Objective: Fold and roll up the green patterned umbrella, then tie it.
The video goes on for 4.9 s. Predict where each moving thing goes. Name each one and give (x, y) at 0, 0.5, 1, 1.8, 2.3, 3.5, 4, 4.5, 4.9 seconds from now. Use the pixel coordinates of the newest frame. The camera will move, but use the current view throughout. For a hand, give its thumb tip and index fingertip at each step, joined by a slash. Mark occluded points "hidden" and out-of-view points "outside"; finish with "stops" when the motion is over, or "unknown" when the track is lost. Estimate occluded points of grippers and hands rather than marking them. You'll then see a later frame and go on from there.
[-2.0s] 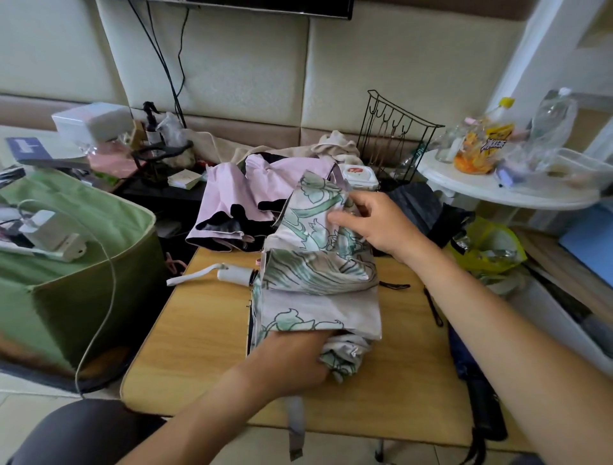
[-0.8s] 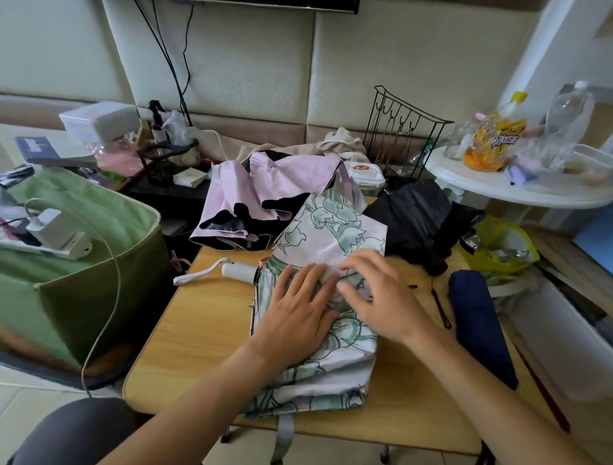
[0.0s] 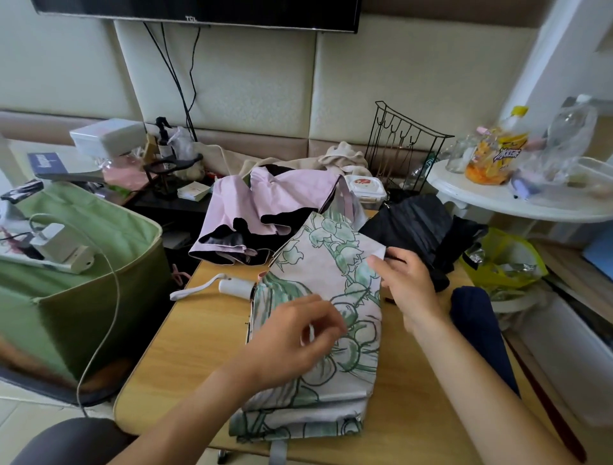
green floral patterned umbrella: (314, 321) (316, 321) (313, 324) (313, 323) (314, 325) (311, 328) (312, 314) (314, 307) (316, 306)
left hand: (337, 327)/(344, 329) (311, 292)/(333, 302) (271, 256)/(303, 295) (266, 296)/(236, 322) (341, 396)/(338, 367) (338, 444)/(341, 350) (340, 404)/(343, 327) (340, 395)/(342, 323) (316, 310)/(327, 308)
right hand: (367, 256)/(381, 250) (387, 269)/(397, 269) (360, 360)/(370, 347) (360, 406)/(362, 396) (357, 390)/(352, 385) (318, 331)/(337, 273) (325, 315)/(337, 286) (319, 300)/(333, 270) (349, 262)/(355, 264)

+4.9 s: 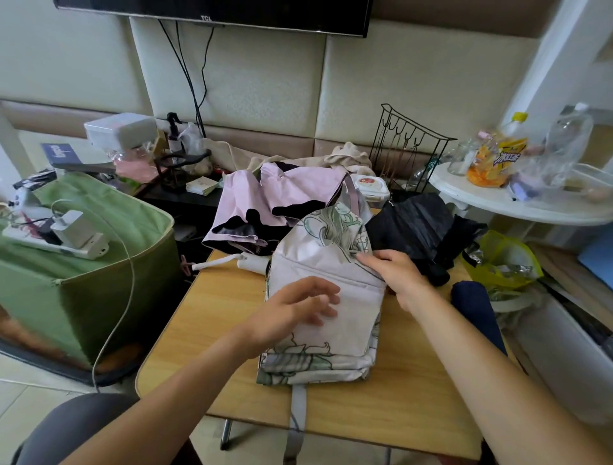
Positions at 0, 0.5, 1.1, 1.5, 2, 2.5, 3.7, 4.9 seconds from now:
left hand: (325, 296)/(335, 295) (312, 284)/(329, 306) (314, 287)/(328, 306) (258, 253)/(261, 255) (289, 243)/(282, 259) (295, 241)/(288, 254) (254, 287)/(291, 293) (326, 364)/(311, 360)
right hand: (355, 255)/(360, 257) (384, 226)/(384, 229) (365, 222)/(368, 234) (341, 264)/(343, 269) (373, 243)/(370, 249) (366, 248)/(365, 247) (352, 345)/(351, 343) (339, 394)/(350, 367)

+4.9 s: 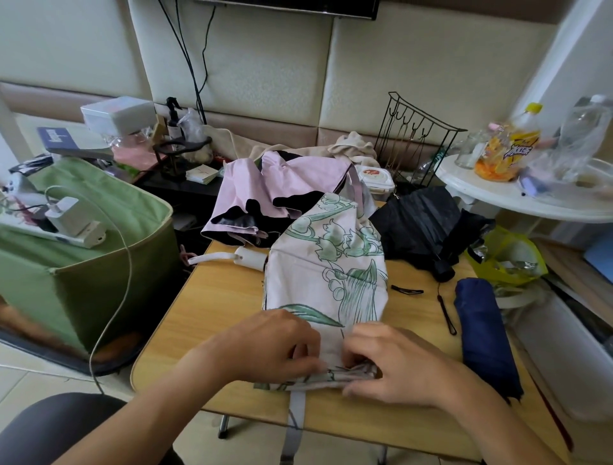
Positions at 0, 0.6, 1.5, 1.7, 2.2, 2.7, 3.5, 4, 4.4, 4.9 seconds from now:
left hand: (327, 361)/(311, 357) (336, 333)/(343, 297) (306, 268)/(282, 243) (322, 276)/(318, 251) (296, 256)/(299, 255) (296, 258)/(301, 257) (316, 276)/(306, 271) (289, 344)/(292, 335) (329, 336)/(332, 326) (333, 360)/(326, 353)
right hand: (340, 392)/(351, 365) (363, 260)/(364, 269) (343, 292)/(349, 281) (345, 288)/(348, 283) (357, 274)/(364, 271) (369, 249)/(368, 251) (360, 282)/(369, 280) (349, 346)/(351, 339) (352, 350)/(351, 345) (354, 360)/(356, 358)

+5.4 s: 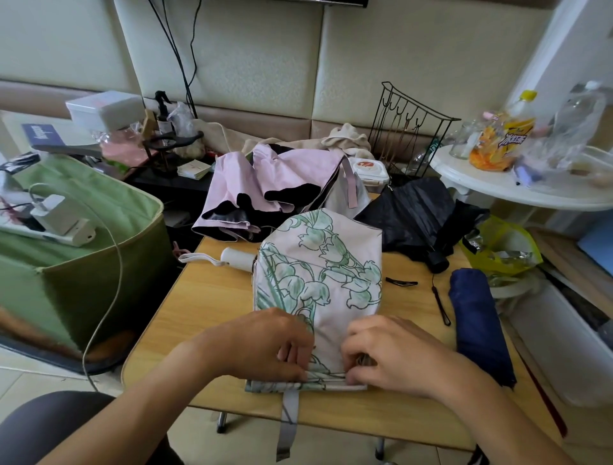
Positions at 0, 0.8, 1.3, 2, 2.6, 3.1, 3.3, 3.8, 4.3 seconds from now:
green floral patterned umbrella: (316, 300) (315, 301) (314, 303) (312, 319) (312, 319) (312, 323) (313, 320) (307, 334) (305, 342)
left hand: (308, 374)/(301, 367) (331, 343)/(319, 334) (282, 254)/(316, 276) (287, 300)/(292, 297) (284, 281)/(283, 211) (286, 272)/(271, 260) (249, 244)/(233, 258) (281, 346)/(303, 338) (282, 293)/(276, 326)
right hand: (341, 377)/(345, 364) (371, 233)/(376, 239) (364, 239)/(356, 241) (364, 299)/(362, 291) (359, 261)/(364, 288) (351, 271)/(343, 258) (361, 251)/(355, 266) (346, 327)/(341, 327) (336, 371)/(333, 369)

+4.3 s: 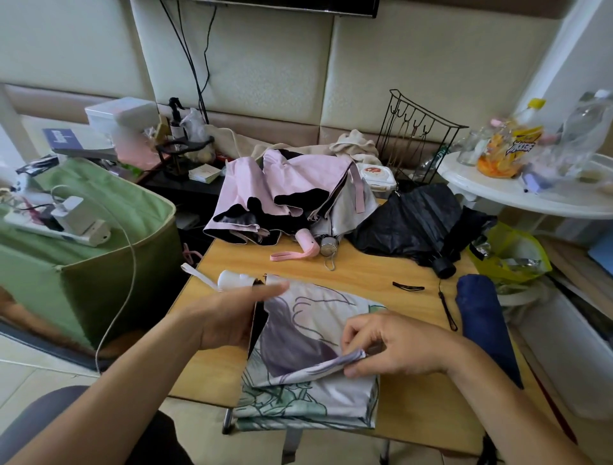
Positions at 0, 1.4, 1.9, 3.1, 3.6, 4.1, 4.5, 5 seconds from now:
green floral patterned umbrella: (312, 343) (314, 348) (315, 346) (318, 331) (319, 333) (322, 327) stops
left hand: (291, 294)/(285, 326) (309, 346)/(322, 350) (314, 348)/(319, 351) (301, 303)/(303, 303) (293, 307)/(306, 268) (294, 305)/(307, 267) (292, 303)/(318, 256) (294, 302)/(315, 269)
right hand: (343, 372)/(340, 370) (350, 292)/(345, 284) (312, 323)/(314, 297) (303, 308)/(307, 272) (346, 326)/(350, 288) (357, 322)/(357, 284) (358, 326)/(356, 289) (331, 320)/(340, 286)

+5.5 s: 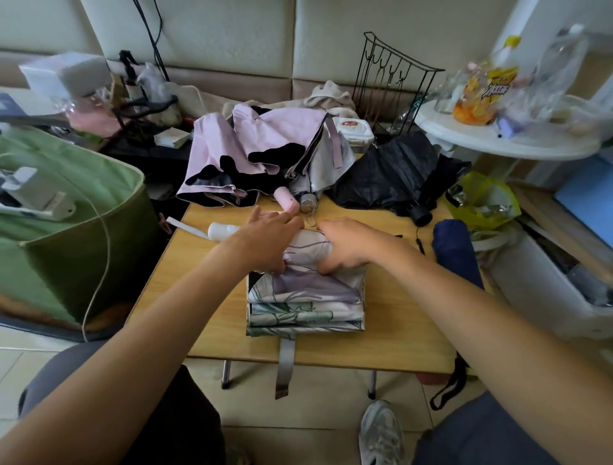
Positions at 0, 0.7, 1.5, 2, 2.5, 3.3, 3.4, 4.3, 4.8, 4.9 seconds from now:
green floral patterned umbrella: (306, 280) (305, 276) (305, 272) (304, 276) (302, 283) (303, 279) (304, 279) (305, 259) (304, 265) (305, 266)
left hand: (278, 265)/(296, 227) (283, 261)/(297, 228) (270, 266)/(279, 241) (272, 257)/(282, 237) (284, 255)/(291, 246) (286, 249)/(293, 238) (285, 251)/(295, 233) (290, 255)/(293, 221) (285, 247)/(294, 233) (286, 249)/(294, 231)
right hand: (317, 273)/(323, 241) (321, 270)/(322, 245) (319, 268)/(321, 243) (308, 246)/(321, 250) (309, 265)/(305, 241) (302, 269)/(321, 262) (301, 270)/(317, 260) (300, 267)/(311, 235) (303, 254)/(310, 234) (303, 255)/(313, 235)

